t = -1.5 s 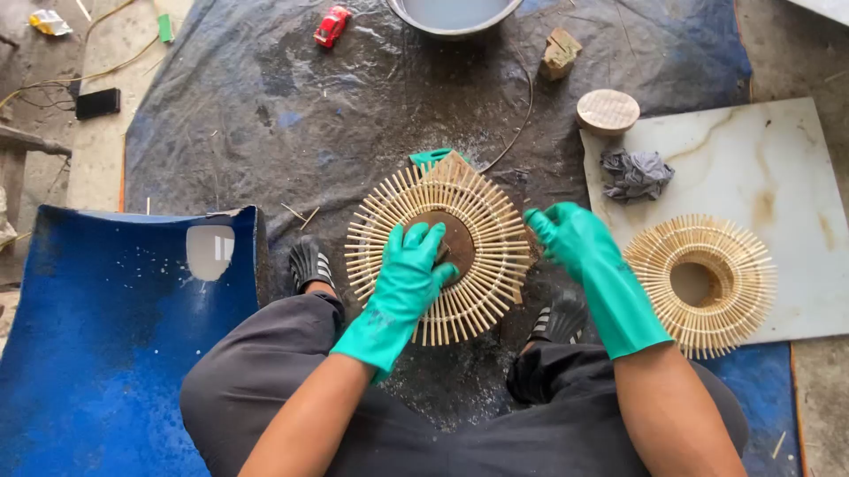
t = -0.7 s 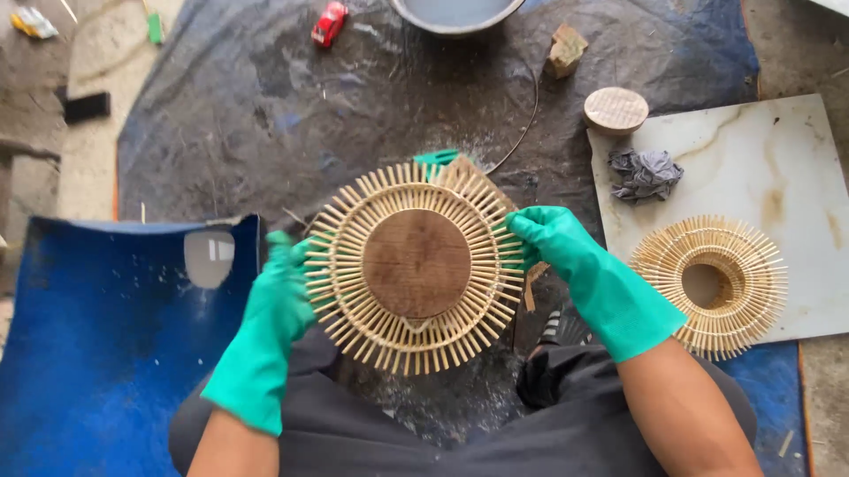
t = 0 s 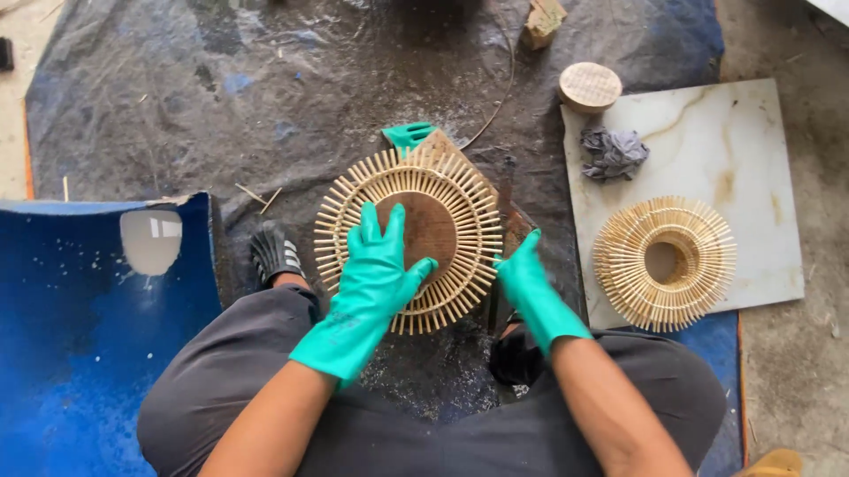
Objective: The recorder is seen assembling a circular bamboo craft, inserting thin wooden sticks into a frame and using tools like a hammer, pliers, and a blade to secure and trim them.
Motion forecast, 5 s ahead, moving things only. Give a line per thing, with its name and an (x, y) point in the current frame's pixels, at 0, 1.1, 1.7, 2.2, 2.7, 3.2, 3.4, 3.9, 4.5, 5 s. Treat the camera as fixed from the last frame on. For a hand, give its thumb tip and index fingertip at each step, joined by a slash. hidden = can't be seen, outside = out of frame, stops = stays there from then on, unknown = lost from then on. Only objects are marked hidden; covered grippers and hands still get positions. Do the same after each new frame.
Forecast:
round bamboo spoke frame with dark wooden center disc: (410, 238) (419, 250) (420, 239) (422, 235) (427, 239) (428, 242) (428, 243) (429, 243) (421, 242) (422, 254)
long dark metal blade: (500, 249) (613, 253) (531, 211) (518, 211) (518, 211) (528, 209) (518, 216) (518, 213) (636, 368) (625, 336)
thin flat bamboo stick: hidden (476, 231) (552, 249) (541, 253) (539, 248) (543, 248) (540, 256) (540, 249) (531, 301) (533, 285)
left hand: (431, 264)/(395, 207) (416, 235)/(418, 226) (444, 278)/(408, 212) (444, 279)/(417, 205) (444, 285)/(431, 211) (445, 288)/(431, 216) (447, 292)/(432, 215) (442, 293)/(436, 218) (442, 290)/(435, 221) (428, 304)/(441, 239)
right hand: (498, 258)/(537, 234) (565, 275)/(584, 250) (531, 247)/(552, 256) (517, 253)/(533, 258) (520, 250)/(535, 252) (526, 249)/(543, 251) (518, 258)/(531, 260) (520, 254)/(539, 259) (534, 319)/(526, 297) (531, 302)/(527, 281)

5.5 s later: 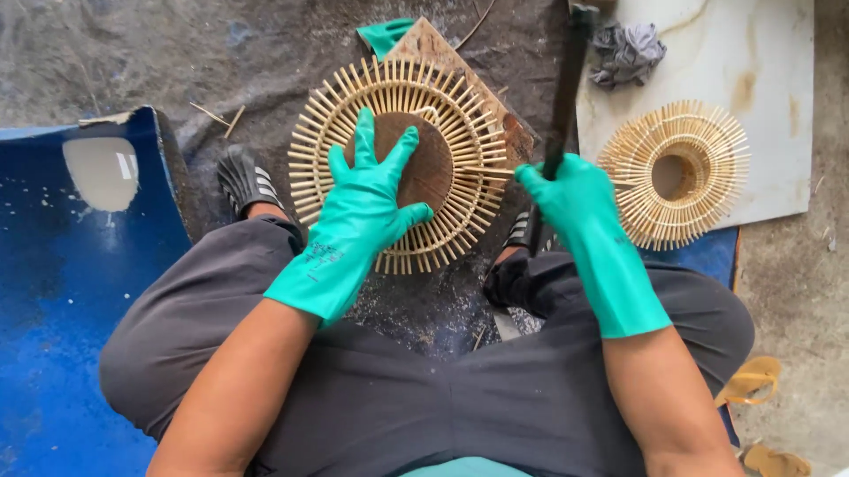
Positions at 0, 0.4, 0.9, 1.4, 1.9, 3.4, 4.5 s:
long dark metal blade: (557, 136) (569, 139) (645, 195) (652, 182) (548, 139) (536, 163) (559, 257)
thin flat bamboo stick: (544, 176) (548, 181) (523, 179) (529, 172) (534, 182) (533, 213) (514, 258)
left hand: (424, 218)/(412, 132) (420, 223)/(415, 138) (425, 220)/(418, 136) (418, 224)/(420, 145) (424, 213)/(409, 131) stops
right hand: (522, 172)/(545, 178) (523, 182)/(542, 187) (534, 186)/(525, 165) (537, 176)/(529, 162) (513, 175)/(524, 181) (498, 199)/(505, 209) (526, 259)/(522, 255)

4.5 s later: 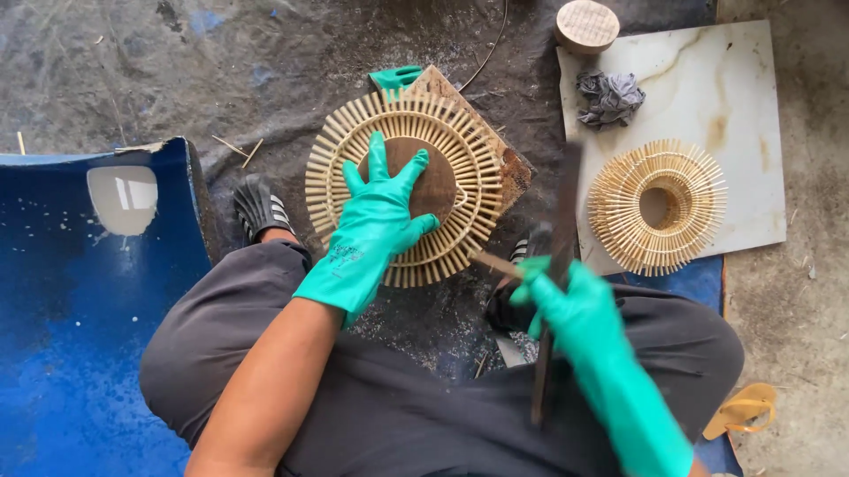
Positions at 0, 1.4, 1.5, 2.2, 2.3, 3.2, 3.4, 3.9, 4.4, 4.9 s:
round bamboo spoke frame with dark wooden center disc: (405, 186) (411, 175) (412, 167) (418, 174) (419, 173) (424, 180) (425, 181) (428, 186) (424, 190) (422, 195)
long dark metal blade: (558, 272) (635, 208) (639, 204) (557, 163) (561, 159) (653, 175) (643, 179) (578, 173) (580, 163) (564, 209)
thin flat bamboo stick: (517, 273) (525, 203) (523, 193) (540, 203) (540, 200) (545, 190) (542, 186) (552, 203) (552, 194) (537, 210)
left hand: (435, 228)/(421, 156) (429, 222)/(432, 151) (424, 221)/(433, 154) (434, 228)/(431, 158) (438, 223)/(437, 150) (426, 226)/(447, 162) (416, 232)/(450, 175) (449, 229)/(434, 154) (431, 241)/(442, 170) (439, 245)/(445, 170)
right hand: (529, 273)/(524, 271) (526, 195)/(525, 180) (525, 194)/(525, 181) (516, 193)/(523, 200) (518, 194)/(524, 203) (556, 184)/(553, 174) (551, 186)/(547, 177) (537, 198)/(539, 202) (536, 193)/(541, 198) (540, 201)/(543, 189)

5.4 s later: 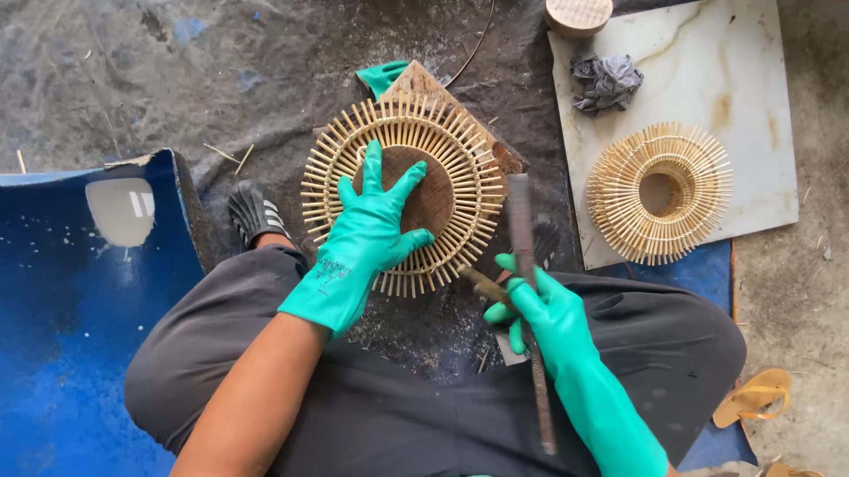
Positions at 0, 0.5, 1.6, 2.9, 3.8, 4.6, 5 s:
round bamboo spoke frame with dark wooden center disc: (403, 195) (399, 195) (399, 196) (393, 192) (387, 189) (391, 173) (391, 174)
long dark metal blade: (529, 307) (578, 168) (526, 325) (520, 176) (547, 144) (518, 131) (564, 136)
thin flat bamboo stick: (499, 294) (572, 194) (500, 311) (533, 186) (547, 169) (527, 162) (523, 156)
left hand: (425, 246)/(421, 171) (423, 241)/(409, 166) (428, 241)/(409, 164) (422, 239)/(402, 160) (422, 220)/(386, 151) (422, 221)/(391, 146) (418, 223)/(404, 143)
right hand: (512, 282)/(503, 262) (544, 193)/(555, 193) (510, 295)/(491, 285) (499, 180)/(514, 176) (524, 164)/(536, 166) (498, 164)/(513, 163) (528, 155)/(526, 151)

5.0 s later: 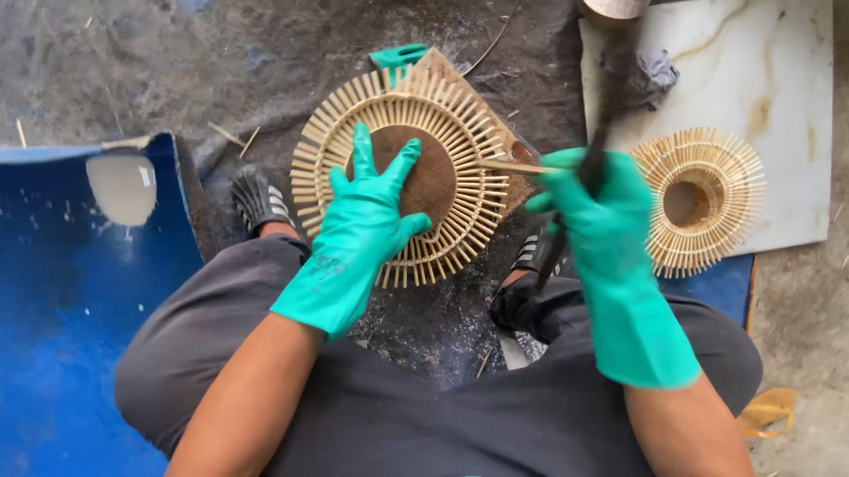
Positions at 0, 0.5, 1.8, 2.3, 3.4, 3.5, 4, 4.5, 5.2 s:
round bamboo spoke frame with dark wooden center disc: (401, 176) (402, 191) (416, 179) (420, 191) (419, 192) (416, 195) stops
long dark metal blade: (594, 152) (645, 276) (643, 164) (666, 192) (578, 156) (576, 162) (572, 141) (659, 138) (666, 145)
thin flat bamboo stick: (547, 171) (527, 245) (568, 201) (541, 214) (559, 199) (557, 204) (552, 191) (543, 159) (534, 149)
left hand: (427, 230)/(416, 143) (425, 235)/(421, 151) (432, 241)/(434, 168) (427, 244)/(440, 174) (428, 256)/(440, 184) (428, 252)/(441, 181) (428, 256)/(431, 179) (426, 255)/(430, 178) (379, 243)/(431, 204)
right hand: (552, 170)/(550, 165) (525, 238)/(522, 227) (550, 190)/(551, 192) (554, 196)/(550, 190) (526, 188)/(544, 197) (527, 190)/(543, 200) (524, 177)/(544, 188) (565, 154)/(562, 152) (552, 145)/(556, 136)

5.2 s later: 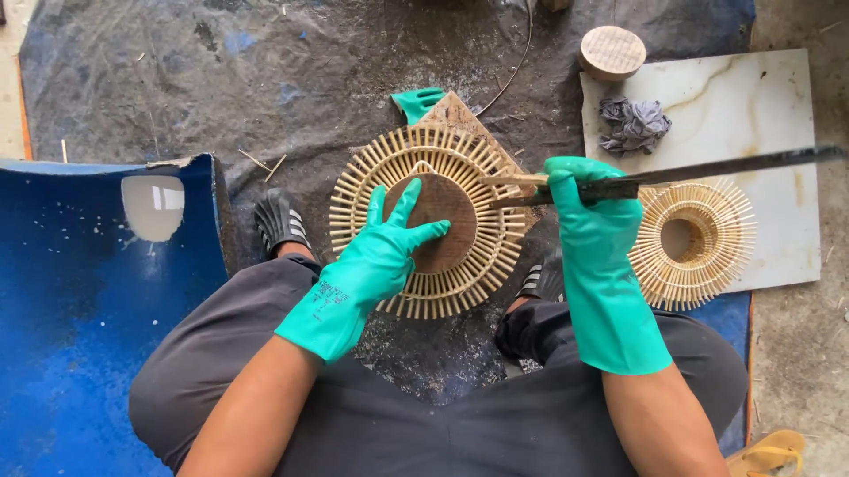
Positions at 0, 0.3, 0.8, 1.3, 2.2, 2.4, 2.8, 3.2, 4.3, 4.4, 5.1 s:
long dark metal blade: (657, 179) (687, 145) (604, 130) (547, 161) (551, 185) (548, 183) (529, 212) (518, 212) (494, 145) stops
thin flat bamboo stick: (541, 179) (597, 156) (585, 177) (550, 199) hidden hidden hidden hidden hidden hidden hidden
left hand: (395, 262)/(444, 228) (370, 221)/(376, 191) (423, 243)/(379, 181) (428, 259)/(401, 187) (339, 214)/(334, 217) (329, 204)/(340, 207) (329, 198)/(326, 204) (346, 197)/(315, 191) (410, 225)/(351, 163) (417, 227)/(361, 157) (375, 202)/(328, 179)
right hand: (557, 176)/(561, 168) (617, 147)/(616, 148) (560, 166)/(575, 174) (517, 194)/(535, 195) (526, 188)/(529, 209) (528, 193)/(530, 207) (520, 198)/(514, 214) (512, 202)/(524, 210) (496, 156)/(511, 178) (487, 190)/(500, 205) (495, 213)/(518, 239)

